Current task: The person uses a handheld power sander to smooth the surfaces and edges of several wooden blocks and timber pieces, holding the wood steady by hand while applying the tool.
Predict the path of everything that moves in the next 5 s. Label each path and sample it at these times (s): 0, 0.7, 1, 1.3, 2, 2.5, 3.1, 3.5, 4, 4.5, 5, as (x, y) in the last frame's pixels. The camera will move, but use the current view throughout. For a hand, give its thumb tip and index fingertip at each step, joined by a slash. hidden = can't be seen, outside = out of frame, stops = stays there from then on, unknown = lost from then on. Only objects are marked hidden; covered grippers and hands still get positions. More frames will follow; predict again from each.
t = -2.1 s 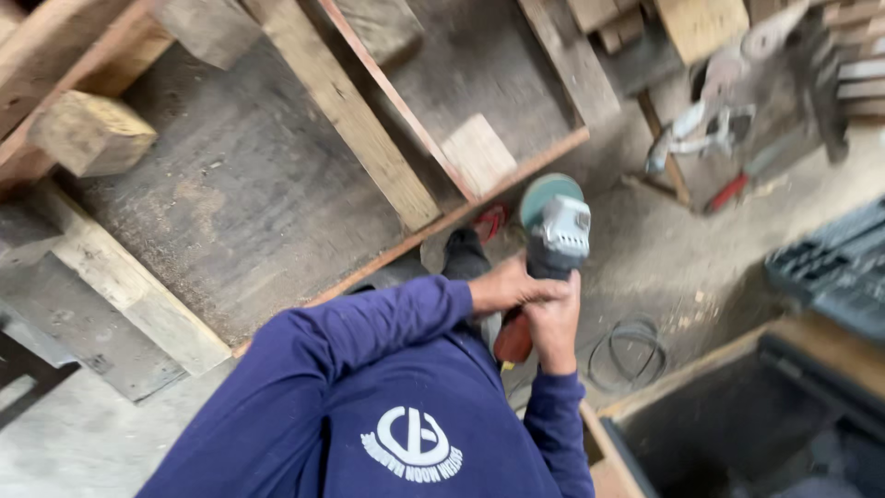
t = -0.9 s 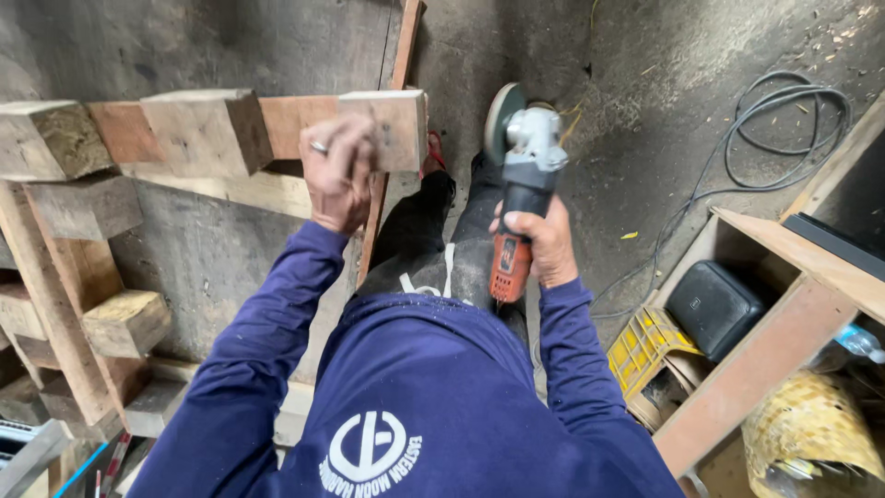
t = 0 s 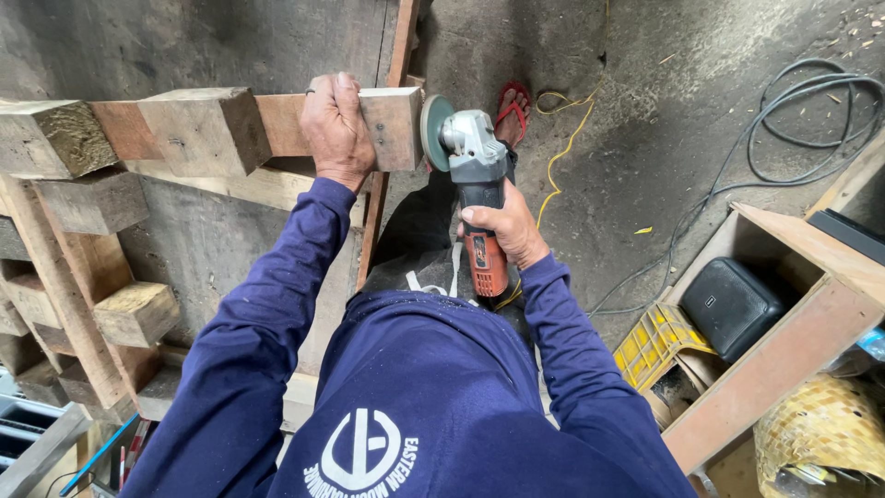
orange and grey angle grinder with sanding disc: (478, 194) (480, 176) (479, 170) (481, 170) (477, 172) (472, 196) (480, 187) (477, 176) (481, 160) (482, 189) (479, 186)
wooden plank with three blocks: (205, 131) (202, 138) (199, 131) (198, 131) (201, 124) stops
right hand: (468, 211)/(467, 184) (470, 193)/(466, 160) (470, 190)/(464, 160) (470, 186)/(469, 164) (466, 190)/(466, 164) (460, 213)/(463, 190) (468, 203)/(471, 178) (467, 191)/(466, 174) (477, 177)/(473, 162) (478, 206)/(470, 192) (470, 203)/(464, 185)

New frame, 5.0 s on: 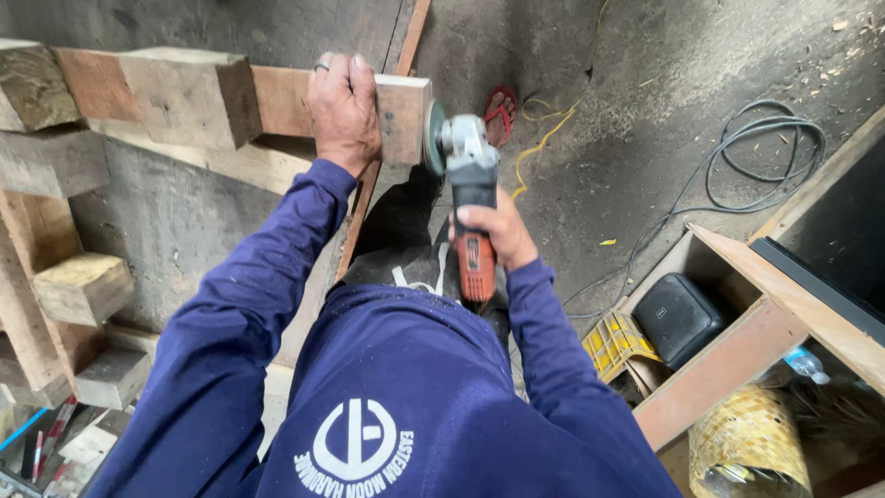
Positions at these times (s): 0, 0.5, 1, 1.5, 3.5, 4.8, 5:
orange and grey angle grinder with sanding disc: (473, 196) (474, 189) (472, 190) (471, 196) (452, 151) (482, 208) (483, 195)
wooden plank with three blocks: (189, 97) (187, 90) (183, 84) (184, 74) (153, 40) (208, 66) (211, 69)
left hand: (361, 59)/(360, 81) (362, 63)/(361, 78) (355, 56)/(357, 74) (351, 32)/(353, 55) (120, 24)/(79, 3) (373, 62)/(380, 90) (371, 60)/(377, 89)
right hand: (464, 212)/(457, 194) (464, 203)/(462, 183) (464, 203)/(462, 190) (462, 205)/(462, 191) (443, 166)/(448, 150) (473, 222)/(466, 207) (473, 206)/(472, 188)

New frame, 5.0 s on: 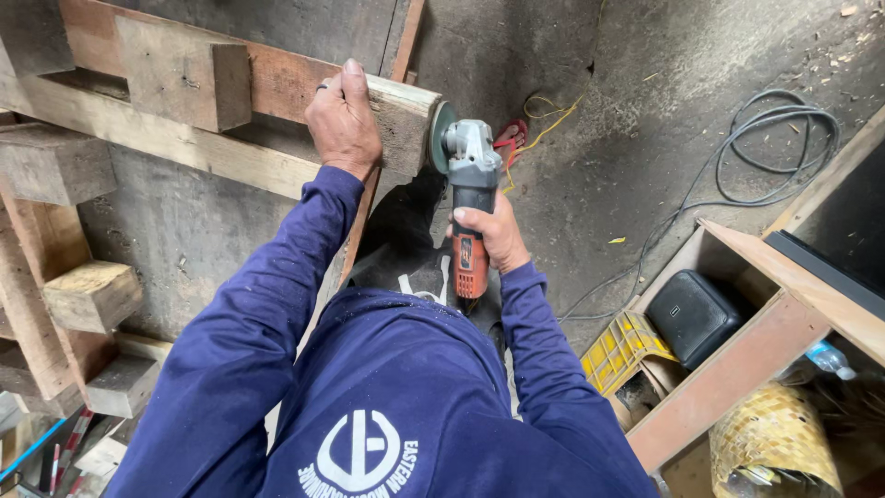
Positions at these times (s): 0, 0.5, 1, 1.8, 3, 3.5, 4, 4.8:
orange and grey angle grinder with sanding disc: (472, 199) (474, 188) (471, 195) (465, 219) (476, 187) (472, 194) (477, 177) (465, 215)
wooden plank with three blocks: (184, 72) (179, 69) (181, 62) (180, 54) (179, 51) (173, 35) (180, 45) (186, 45)
left hand: (351, 61)/(361, 90) (350, 60)/(361, 89) (354, 59)/(364, 88) (355, 44)/(364, 73) (353, 43)/(361, 83) (355, 44)/(363, 67) (357, 44)/(365, 76) (361, 33)/(370, 62)
right hand: (461, 211)/(462, 191) (463, 203)/(463, 181) (458, 210)/(462, 188) (453, 228)/(455, 206) (467, 200)/(463, 184) (467, 209)/(462, 191) (470, 198)/(463, 189) (456, 231)/(455, 212)

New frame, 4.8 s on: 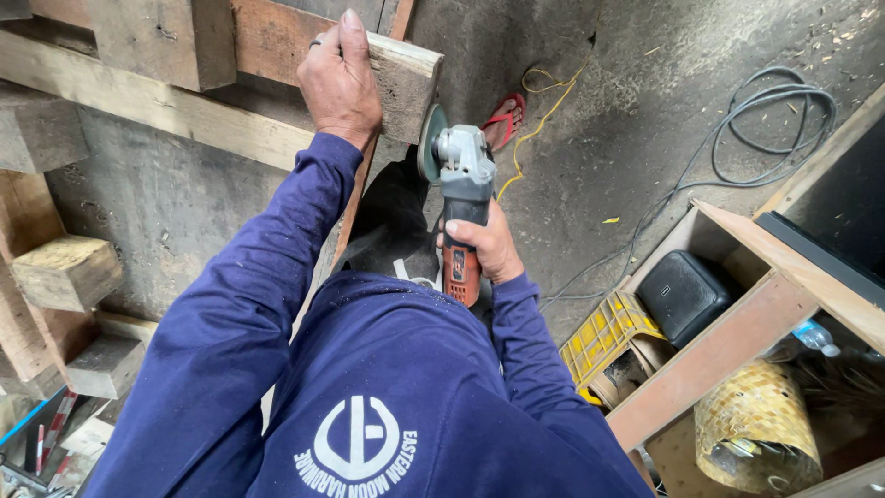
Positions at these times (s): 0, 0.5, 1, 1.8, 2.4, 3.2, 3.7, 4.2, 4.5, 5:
orange and grey angle grinder with sanding disc: (463, 208) (468, 193) (476, 163) (474, 176) (463, 206) (473, 197) (478, 194) (476, 191) (480, 182) (482, 179)
left hand: (351, 20)/(360, 49) (352, 17)/(361, 40) (352, 22)/(359, 50) (348, 22)/(356, 48) (345, 21)/(357, 54) (345, 26)/(355, 61) (346, 23)/(354, 35) (345, 16)/(357, 31) (345, 17)/(356, 29) (346, 18)/(355, 49)
right hand: (455, 224)/(452, 204) (458, 210)/(458, 187) (463, 176)/(465, 158) (462, 188)/(462, 162) (452, 226)/(452, 201) (470, 210)/(459, 193) (479, 207)/(462, 194) (479, 205)/(460, 191) (481, 197)/(464, 187) (479, 190)/(465, 178)

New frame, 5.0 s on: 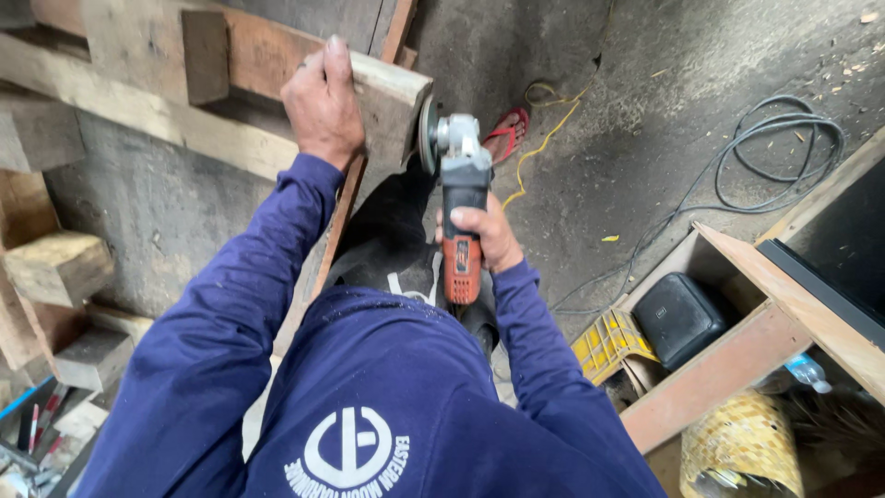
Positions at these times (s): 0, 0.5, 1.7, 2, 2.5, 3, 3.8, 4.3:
orange and grey angle grinder with sanding disc: (463, 198) (459, 220) (334, 184) (287, 163) (267, 153) (261, 145) (247, 134) (236, 135)
wooden plank with three blocks: (156, 46) (150, 24) (139, 80) stops
left hand: (334, 35)/(344, 63) (334, 16)/(344, 55) (343, 228)/(350, 173) (292, 174)/(300, 143) (258, 154)/(279, 130) (245, 151)/(266, 126) (236, 148)/(253, 120) (221, 142)/(241, 116)
right hand: (459, 210)/(448, 195) (454, 240)/(443, 223) (362, 220)/(350, 150) (333, 229)/(298, 135) (318, 226)/(283, 124) (314, 218)/(295, 133) (308, 214)/(294, 123) (297, 212)/(276, 124)

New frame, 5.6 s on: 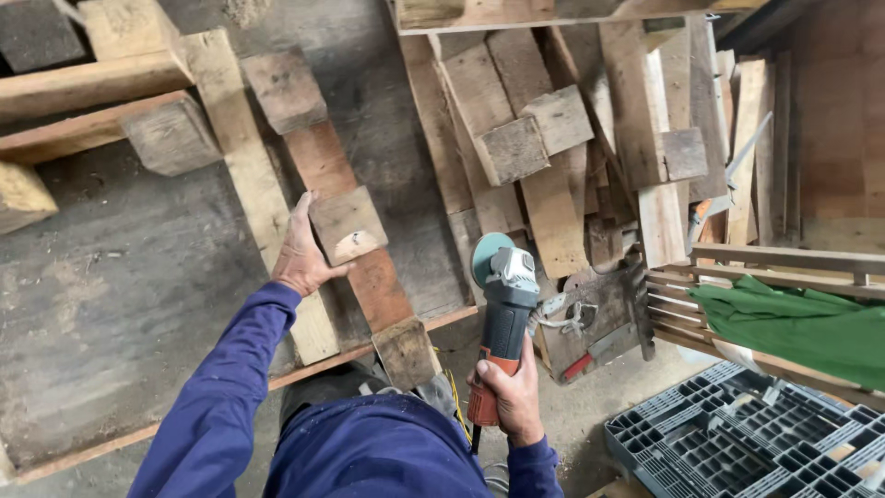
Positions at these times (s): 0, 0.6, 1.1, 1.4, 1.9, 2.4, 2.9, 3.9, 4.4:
orange and grey angle grinder with sanding disc: (503, 325) (527, 302) (548, 297) (543, 306) (422, 322) (279, 334) (271, 333) (362, 325) (386, 313)
wooden plank with three blocks: (347, 225) (438, 49) (589, 27) (588, 50) (606, 82) stops
wooden plank with three blocks: (19, 188) (19, 188) (19, 188) (19, 188) (19, 188) (19, 188) outside (176, 213) (208, 209)
left hand: (355, 269)/(309, 193) (471, 92)/outside (586, 18)/outside (552, 50)/(575, 0) (432, 347)/(441, 319) (235, 362)/(247, 329) (18, 284)/outside (235, 219)/(160, 180) (291, 217)/(209, 170)
right hand: (481, 365)/(502, 327) (511, 337)/(530, 297) (531, 325)/(548, 288) (524, 335)/(539, 298) (419, 379)/(425, 317) (271, 371)/(285, 333) (258, 371)/(276, 334) (352, 362)/(365, 325) (371, 347)/(385, 313)

